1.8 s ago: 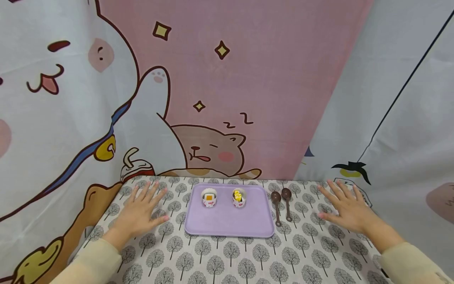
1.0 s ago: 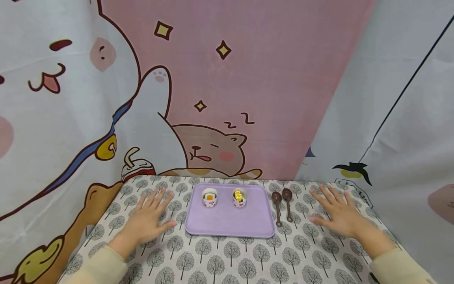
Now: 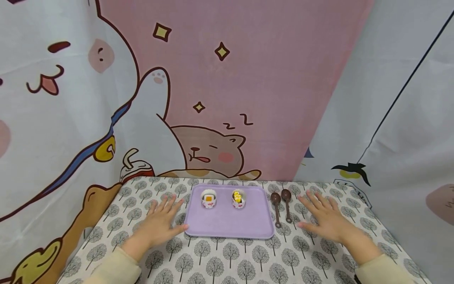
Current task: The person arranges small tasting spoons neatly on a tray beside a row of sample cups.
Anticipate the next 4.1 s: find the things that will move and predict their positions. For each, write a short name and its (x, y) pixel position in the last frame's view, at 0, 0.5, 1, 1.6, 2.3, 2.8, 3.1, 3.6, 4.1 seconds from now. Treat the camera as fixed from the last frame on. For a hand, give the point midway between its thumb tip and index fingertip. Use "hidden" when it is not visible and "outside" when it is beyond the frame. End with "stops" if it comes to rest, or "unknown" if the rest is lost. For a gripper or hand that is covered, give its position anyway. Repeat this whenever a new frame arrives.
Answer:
left hand: (190, 211) (194, 213) (197, 215) (200, 218) stops
right hand: (304, 209) (296, 212) (287, 215) (278, 219) (269, 220) stops

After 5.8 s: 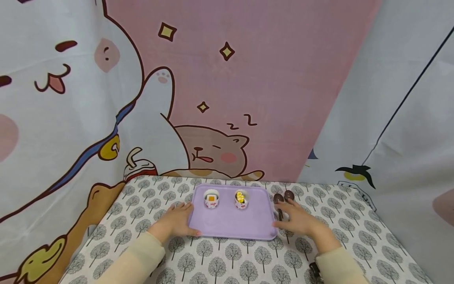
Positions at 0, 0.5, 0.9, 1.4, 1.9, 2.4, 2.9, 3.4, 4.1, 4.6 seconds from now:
right hand: (280, 214) (285, 209) (290, 206) (295, 204) (298, 206) (298, 209) stops

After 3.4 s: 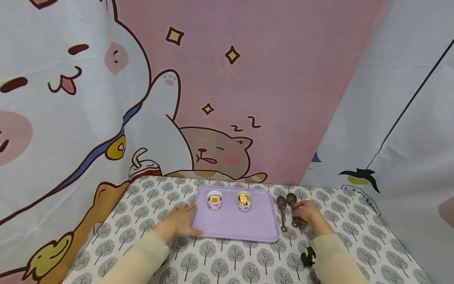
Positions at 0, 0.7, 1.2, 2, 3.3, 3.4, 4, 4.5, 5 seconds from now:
brown tasting spoon: (292, 209) (291, 210) (293, 210) (293, 205) (269, 199) (267, 199) (255, 199) (243, 202) (236, 203)
right hand: (300, 213) (298, 214) (300, 213) (299, 210) (275, 202) (273, 201) (261, 203) (249, 206) (241, 206)

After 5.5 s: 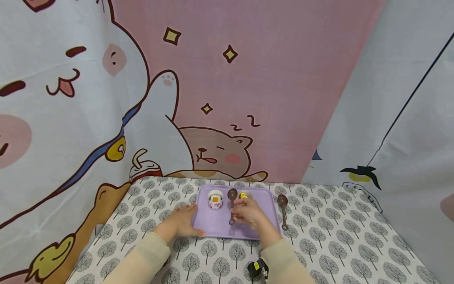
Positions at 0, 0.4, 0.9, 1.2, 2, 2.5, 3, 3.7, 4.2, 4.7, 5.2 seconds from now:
right hand: (237, 208) (235, 212) (234, 214) (234, 215) (234, 217) (235, 217) (237, 216) (242, 208) (250, 207) (260, 207) (271, 206)

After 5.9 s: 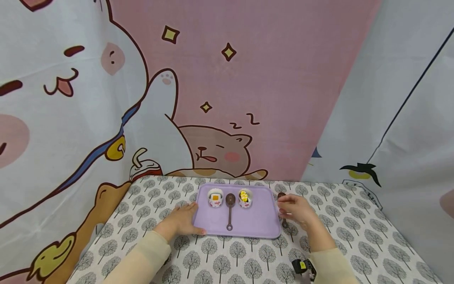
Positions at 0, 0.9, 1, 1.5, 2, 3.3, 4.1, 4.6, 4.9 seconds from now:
right hand: (283, 204) (289, 205) (289, 206) (291, 208) (290, 210) stops

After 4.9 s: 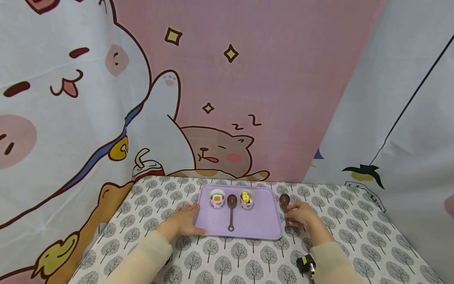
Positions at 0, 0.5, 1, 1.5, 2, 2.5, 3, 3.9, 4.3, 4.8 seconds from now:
brown tasting spoon: (286, 211) (286, 209) (282, 206) (278, 206) (272, 206) (266, 208) (264, 210) stops
right hand: (292, 214) (291, 212) (288, 210) (283, 209) (277, 209) (272, 210) (270, 213) stops

